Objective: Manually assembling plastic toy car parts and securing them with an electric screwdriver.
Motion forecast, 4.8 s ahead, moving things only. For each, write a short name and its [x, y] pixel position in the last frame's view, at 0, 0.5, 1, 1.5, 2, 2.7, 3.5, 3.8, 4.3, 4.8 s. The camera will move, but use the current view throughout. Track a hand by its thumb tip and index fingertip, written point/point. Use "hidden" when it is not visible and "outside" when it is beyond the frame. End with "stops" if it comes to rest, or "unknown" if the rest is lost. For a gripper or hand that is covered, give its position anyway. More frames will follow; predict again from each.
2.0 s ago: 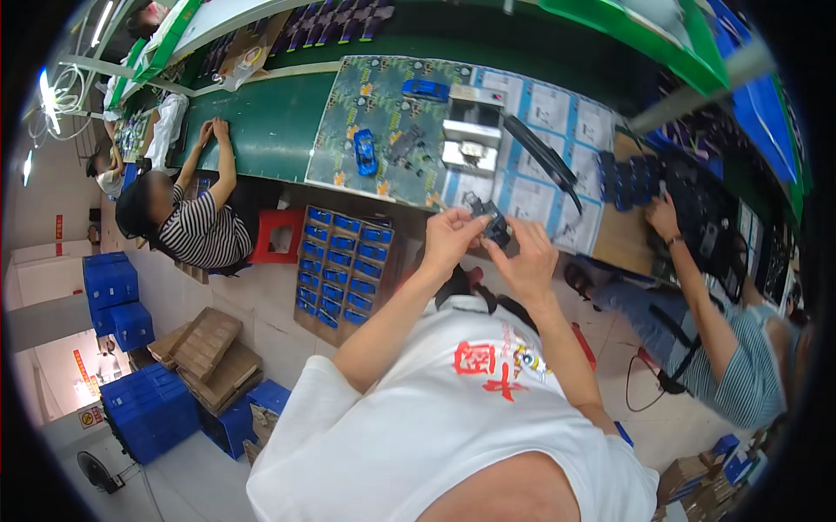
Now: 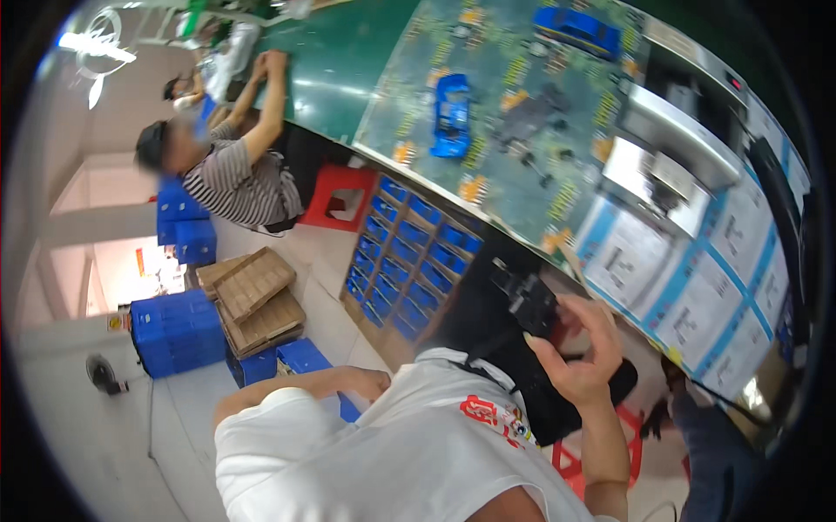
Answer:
blue toy car body: [452, 115] [452, 115] [452, 115] [473, 111] [440, 123] [450, 310] [468, 310] [464, 313] [456, 326] [445, 337]
black toy car interior insert: [526, 299] [443, 268] [401, 202] [506, 215] [551, 276] [476, 320] [493, 321] [491, 321] [472, 343] [450, 344]
left hand: [381, 409]/[386, 405] [418, 388]/[422, 387] [370, 174]/[373, 171] [483, 109]/[459, 110] [441, 115]/[440, 101] [441, 289]/[463, 274] [439, 264]/[485, 271] [444, 263]/[490, 274] [464, 276]/[502, 300] [473, 284]/[505, 323]
right hand: [533, 332]/[561, 297] [450, 306]/[464, 272] [412, 250]/[420, 215] [502, 266]/[532, 236] [542, 317]/[577, 295] [482, 350]/[499, 329] [492, 345]/[512, 329] [494, 344]/[510, 327] [494, 362]/[495, 339] [479, 361]/[467, 340]

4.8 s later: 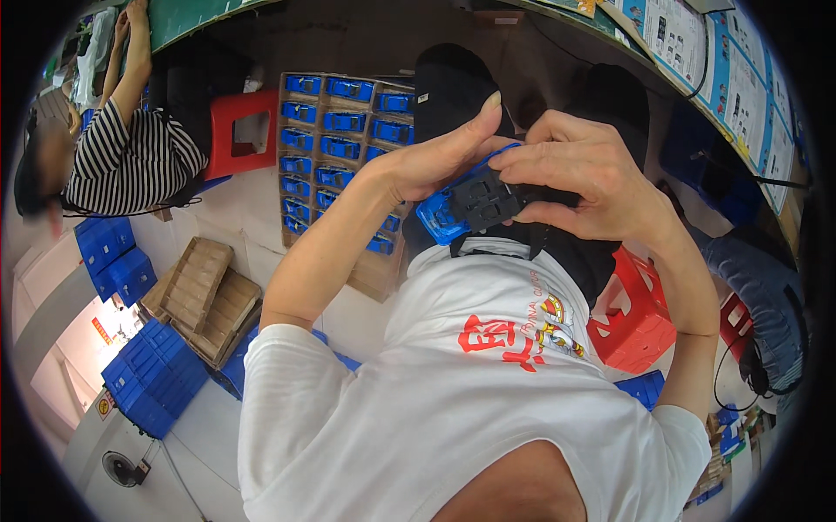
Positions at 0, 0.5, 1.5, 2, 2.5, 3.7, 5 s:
blue toy car body: [460, 202] [462, 208] [507, 184] [515, 181] [513, 167] [421, 52] [456, 80]
black toy car interior insert: [482, 201] [480, 202] [493, 190] [498, 180] [494, 171] [446, 64] [462, 100]
left hand: [484, 94]/[530, 160] [493, 109]/[535, 174] [513, 167]/[513, 129] [523, 177]/[517, 135] [514, 167]/[518, 144] [446, 46]/[450, 28] [465, 78]/[469, 59]
right hand: [533, 214]/[514, 178] [529, 214]/[510, 180] [527, 160]/[525, 144] [525, 153]/[519, 141] [519, 144]/[519, 136] [545, 63]/[541, 31] outside

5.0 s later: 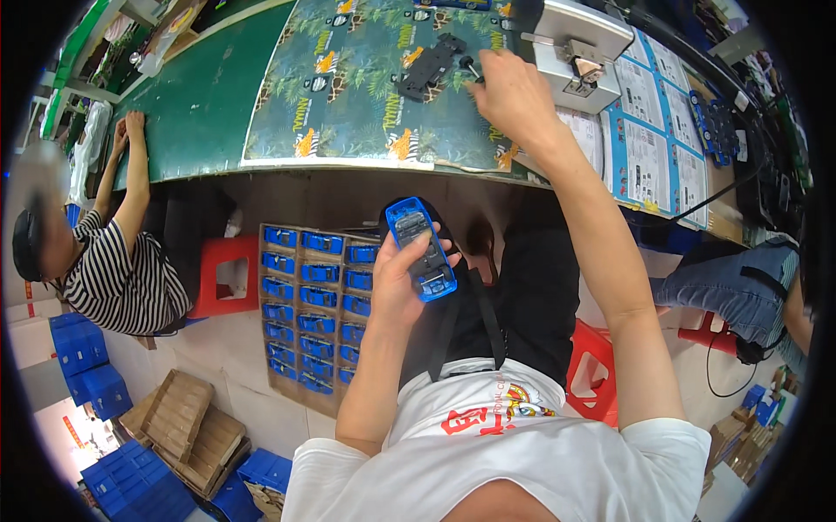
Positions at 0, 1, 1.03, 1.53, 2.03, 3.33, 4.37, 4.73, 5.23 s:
blue toy car body: [421, 248] [457, 269] [458, 268] [466, 268] [464, 267] [461, 293] [474, 283] [489, 287] [489, 298]
black toy car interior insert: [423, 253] [458, 272] [459, 272] [466, 270] [464, 270] hidden hidden hidden hidden
dark gray toy car base plate: [431, 67] [431, 67] [431, 67] [431, 67] [431, 67] [466, 276] [469, 286] [484, 290] [485, 301]
axle with black wheels: [473, 69] [458, 244] [460, 243] [463, 242] [462, 242] hidden hidden hidden hidden
left hand: [423, 236]/[424, 218] [467, 260]/[464, 237] [468, 261]/[465, 237] [476, 259]/[473, 236] [476, 262]/[474, 240] [412, 238]/[478, 246] [487, 273]/[485, 254] [502, 284]/[495, 254] [501, 291]/[494, 263]
right hand: [482, 81]/[491, 71] [485, 253]/[481, 241] [485, 253]/[482, 242] [501, 259]/[503, 245] [480, 168]/[477, 153] [491, 282]/[463, 267] [522, 262]/[519, 249] [514, 258]/[495, 247] [504, 262]/[494, 256]

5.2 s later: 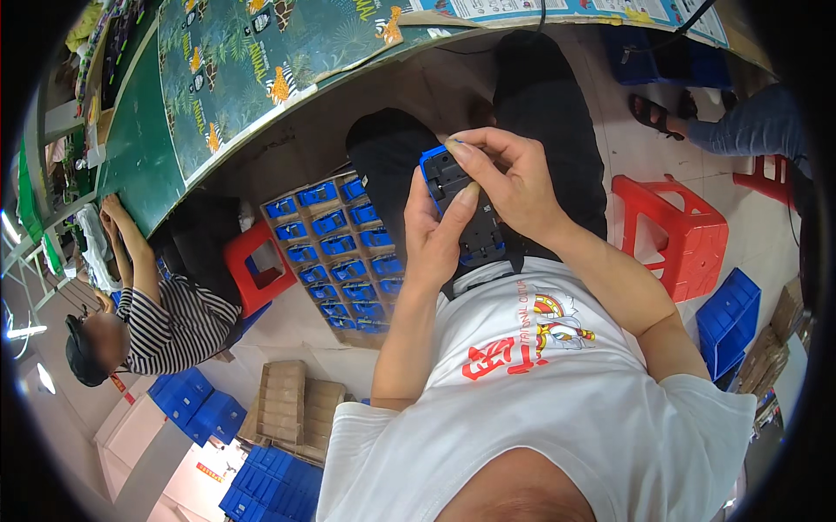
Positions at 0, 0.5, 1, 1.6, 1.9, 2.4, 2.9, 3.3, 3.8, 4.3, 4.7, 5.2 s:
blue toy car body: [460, 205] [463, 204] [418, 181] [412, 184] [415, 181] [418, 180] [416, 186] [413, 187] [411, 190] [416, 193] [421, 191] [421, 189]
dark gray toy car base plate: [462, 207] [464, 205] [420, 182] [414, 185] [416, 181] [420, 181] [417, 187] [414, 188] [411, 191] [416, 195] [421, 193] [423, 191]
left hand: [469, 192]/[455, 159] [476, 193]/[458, 160] [410, 162]/[411, 151] [407, 170]/[408, 150] [415, 163]/[413, 146] [423, 164]/[410, 144] [418, 172]/[413, 151] [419, 176]/[419, 166] [418, 176]/[406, 165] [427, 184]/[413, 163] [437, 184]/[422, 160] [435, 182]/[420, 159]
right hand: [455, 155]/[449, 150] [451, 156]/[446, 155] [480, 177]/[463, 182] [447, 219]/[445, 207] [446, 206]/[446, 201] [448, 204]/[450, 199] [449, 206]/[450, 195] [452, 218]/[458, 162] [451, 216]/[450, 167] [459, 191]/[461, 180] [465, 192]/[474, 182] [467, 198]/[467, 175]

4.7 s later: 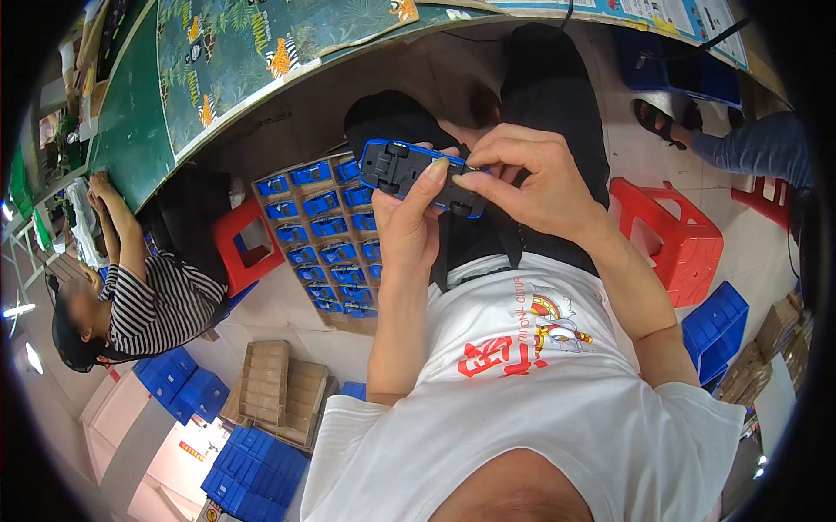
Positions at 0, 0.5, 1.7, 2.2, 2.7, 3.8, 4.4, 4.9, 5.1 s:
blue toy car body: [422, 177] [423, 175] [432, 161] [441, 181] [447, 178] [426, 155] [451, 144] [452, 125] [455, 124]
dark gray toy car base plate: [422, 180] [423, 178] [432, 162] [441, 181] [449, 181] [429, 158] [454, 145] [455, 129] [455, 124]
left hand: [440, 172]/[425, 146] [438, 169]/[422, 144] [445, 153]/[435, 142] [466, 177]/[454, 157] [475, 180]/[461, 155] [451, 152]/[433, 115] [477, 137]/[456, 105] [476, 119]/[459, 86] [480, 116]/[465, 83]
right hand: [469, 182]/[479, 172] [470, 189]/[473, 165] [470, 202]/[467, 167] [487, 179]/[458, 141] [511, 101]/[497, 70] unknown

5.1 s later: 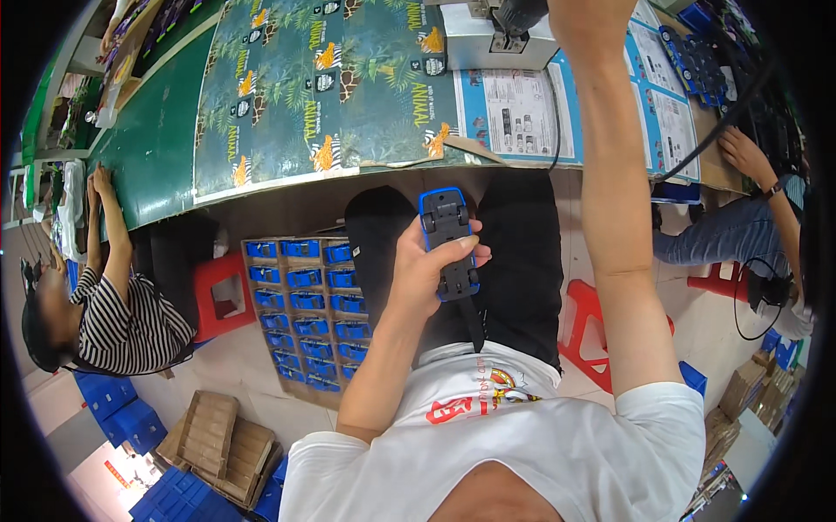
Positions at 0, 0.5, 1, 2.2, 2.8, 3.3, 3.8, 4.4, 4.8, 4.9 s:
blue toy car body: [449, 244] [439, 245] [442, 259] [461, 268] [465, 258] [461, 265] [447, 274] [379, 248] [395, 281] [398, 287]
dark gray toy car base plate: [449, 244] [441, 246] [446, 259] [466, 268] [467, 258] [464, 265] [448, 275] [381, 248] [397, 281] [400, 287]
black electric screwdriver: [522, 13] [626, 90] [589, 199] [620, 296] [583, 153] [644, 248] [582, 189] [519, 264] [520, 392] [530, 411]
left hand: [470, 241]/[461, 210] [463, 242]/[451, 215] [468, 255]/[458, 225] [494, 270]/[482, 233] [491, 259]/[481, 233] [480, 246]/[478, 235] [462, 274]/[461, 246] [401, 249]/[390, 214] [420, 285]/[400, 235] [425, 294]/[403, 241]
right hand: outside [648, 28]/outside [529, 178]/[552, 141] [524, 308]/[571, 249] [489, 206]/[492, 116] [632, 293]/[587, 171] [696, 258]/[646, 151] [636, 346]/[602, 233] [596, 509]/[555, 419] [599, 513]/[565, 426]

